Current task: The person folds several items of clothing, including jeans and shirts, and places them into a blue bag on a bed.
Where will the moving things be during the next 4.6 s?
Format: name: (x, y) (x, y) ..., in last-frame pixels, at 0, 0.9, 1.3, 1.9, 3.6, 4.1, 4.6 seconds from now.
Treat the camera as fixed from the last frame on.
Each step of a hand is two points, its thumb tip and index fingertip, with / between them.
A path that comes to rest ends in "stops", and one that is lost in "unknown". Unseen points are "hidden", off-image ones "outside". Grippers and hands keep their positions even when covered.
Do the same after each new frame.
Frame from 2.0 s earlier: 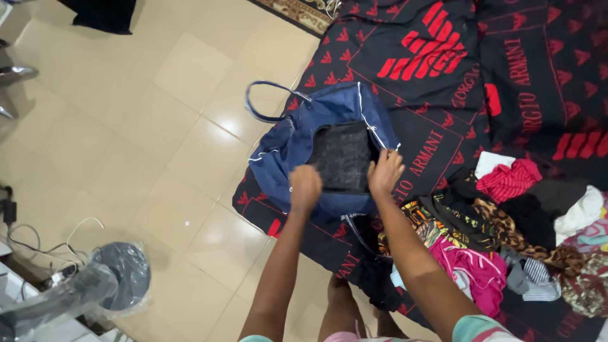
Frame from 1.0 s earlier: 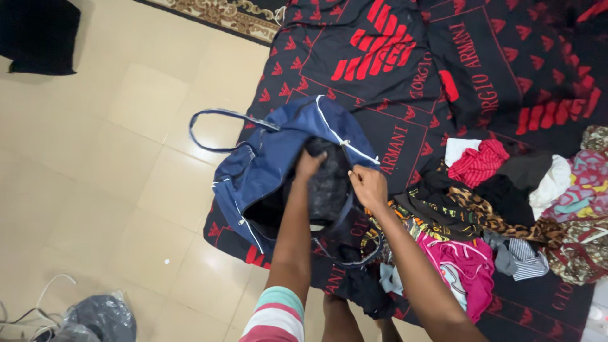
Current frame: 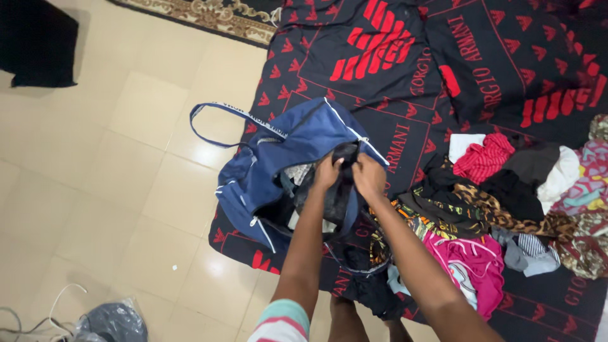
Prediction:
blue duffel bag: (296, 175) (308, 174) (304, 181) (298, 192) stops
folded dark grey jeans: (333, 188) (321, 186) (316, 193) stops
bright pink garment: (467, 268) (467, 268) (467, 268) (487, 289) outside outside outside
left hand: (344, 157)/(334, 147) (353, 184)/(353, 176) (344, 197)/(346, 184) (331, 221)/(324, 210) outside (582, 312)/(574, 295) outside
right hand: (357, 163)/(361, 164) (354, 201)/(372, 204) (361, 218)/(364, 225) (464, 264)/(489, 261) unknown

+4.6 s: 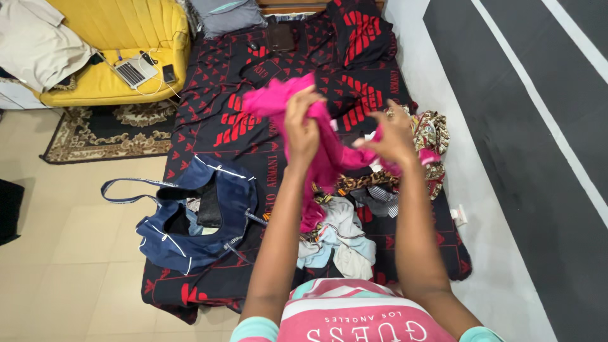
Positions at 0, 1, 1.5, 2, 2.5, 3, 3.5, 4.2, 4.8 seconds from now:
bright pink garment: (313, 138) (346, 150) (349, 144) (358, 157) (341, 169) (328, 164) (342, 149) (346, 141) (333, 143)
left hand: (308, 118)/(320, 99) (298, 152)/(302, 141) (335, 175)/(335, 158) (329, 170)/(329, 169) (294, 145)/(295, 141) (263, 142)/(271, 148) (248, 142)/(254, 135) (348, 110)/(343, 97) (311, 99)/(314, 93)
right hand: (364, 143)/(372, 115) (369, 118)/(364, 109) (353, 115)/(348, 112) (380, 125)/(370, 119) (373, 136)/(374, 134) (390, 132)/(393, 132) (441, 122)/(445, 112) (342, 106)/(343, 87) (362, 130)/(369, 94)

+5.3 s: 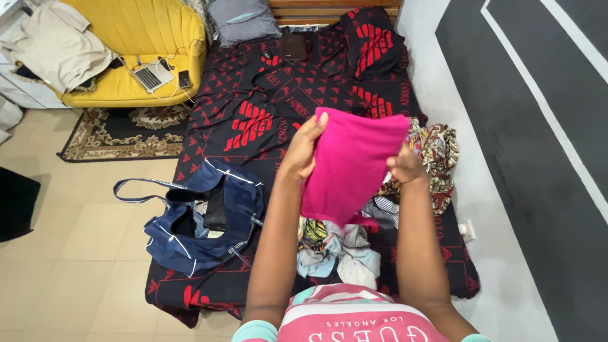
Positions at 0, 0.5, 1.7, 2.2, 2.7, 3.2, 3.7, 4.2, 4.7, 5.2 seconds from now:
bright pink garment: (349, 164) (333, 174) (380, 123) (359, 113) (330, 121) (351, 141) (341, 156) (351, 137) (279, 160) (242, 174)
left hand: (323, 116)/(333, 113) (303, 108)/(315, 110) (376, 184)/(341, 157) (322, 132)/(323, 124) (310, 109)/(312, 94) (330, 124)/(340, 119) (314, 120)/(315, 113) (324, 168)/(319, 150) (246, 191)/(243, 185) (205, 214)/(214, 209)
right hand: (384, 161)/(374, 130) (354, 152)/(342, 143) (393, 130)/(387, 116) (378, 134)/(372, 119) (397, 123)/(419, 110) (375, 144)/(385, 101) (357, 155)/(349, 135) (363, 124)/(351, 120) (288, 148)/(276, 148) (249, 171)/(245, 168)

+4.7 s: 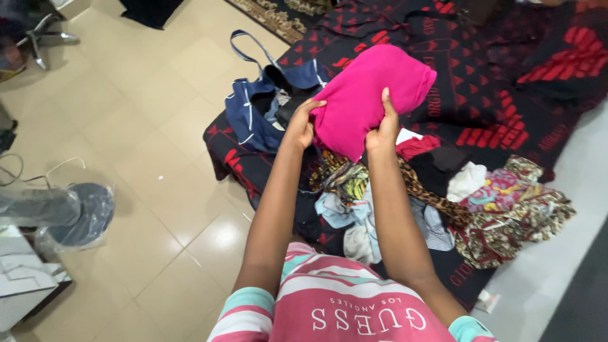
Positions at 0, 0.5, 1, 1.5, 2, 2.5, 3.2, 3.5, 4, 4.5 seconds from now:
blue duffel bag: (271, 106) (271, 106) (278, 111) (292, 101) (292, 99) (291, 99) (286, 98) (291, 98) (282, 103) (282, 103)
bright pink garment: (371, 97) (331, 90) (302, 78) (295, 114) (286, 100) (287, 121) (289, 123) (293, 126) (287, 125) (286, 109)
grey and light blue hoodie: (353, 219) (353, 219) (353, 219) (353, 219) (353, 219) (353, 219) (353, 219) (353, 219) (353, 219) (366, 218)
left hand: (322, 103)/(325, 97) (279, 101)/(288, 103) (278, 125)/(276, 127) (280, 129)/(279, 127) (278, 128)/(268, 133) (272, 134)/(269, 138) (294, 133)/(302, 126) (296, 137)/(304, 128) (292, 137)/(299, 132) (300, 114)/(300, 104)
right hand: (387, 91)/(378, 85) (338, 92)/(337, 87) (302, 90)/(304, 85) (289, 121)/(294, 122) (274, 101)/(285, 88) (275, 131)/(278, 111) (303, 122)/(315, 113) (312, 131)/(321, 123) (321, 138)/(336, 140) (348, 200)/(370, 193)

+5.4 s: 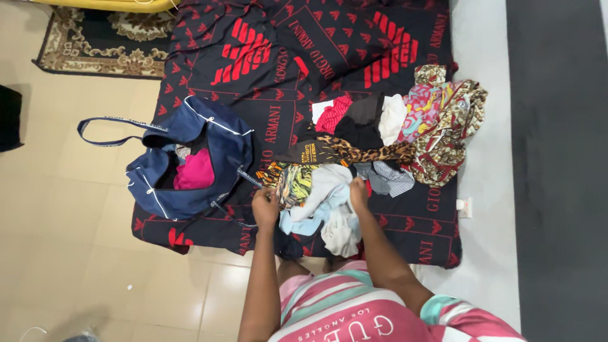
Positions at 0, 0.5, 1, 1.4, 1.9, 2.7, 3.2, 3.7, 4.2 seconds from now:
grey and light blue hoodie: (328, 204) (343, 143) (401, 76) (332, 142) (319, 143) (380, 88) (356, 97) (361, 167) (336, 129)
left hand: (274, 193)/(274, 190) (323, 155)/(306, 137) outside (317, 66)/(335, 54) (305, 74)/(319, 68) (291, 67)/(301, 20) (222, 55)/(229, 33) (362, 122)/(376, 84) (310, 64)/(326, 45)
right hand: (352, 175)/(351, 178) (379, 74)/(378, 73) (544, 14)/outside (390, 106)/(395, 81) (342, 115)/(334, 109) (378, 41)/outside (507, 59)/(596, 35) (365, 122)/(409, 74) (392, 107)/(442, 50)

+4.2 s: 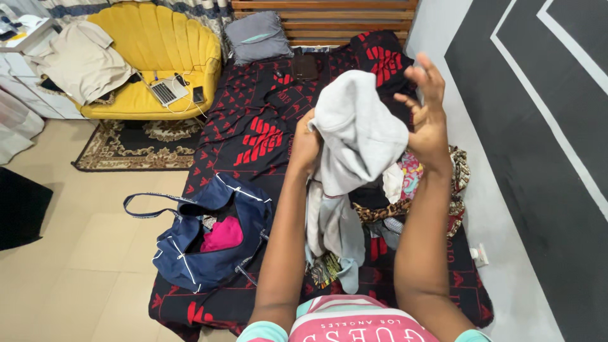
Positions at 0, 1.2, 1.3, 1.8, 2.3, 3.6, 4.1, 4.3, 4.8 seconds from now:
grey and light blue hoodie: (347, 166) (343, 182) (340, 178) (363, 169) (319, 221) (322, 127) (349, 144) (341, 161) (344, 162)
left hand: (325, 118)/(334, 107) (344, 160)/(349, 141) (341, 154)/(346, 133) (331, 159)/(340, 149) (297, 163)/(303, 161) unknown
right hand: (382, 119)/(401, 85) (349, 158)/(351, 134) (354, 140)/(355, 127) (459, 84)/(458, 87) (346, 186)/(349, 190) (373, 165)/(365, 138) (363, 165)/(353, 133) (363, 159)/(356, 135) (373, 127)/(360, 121)

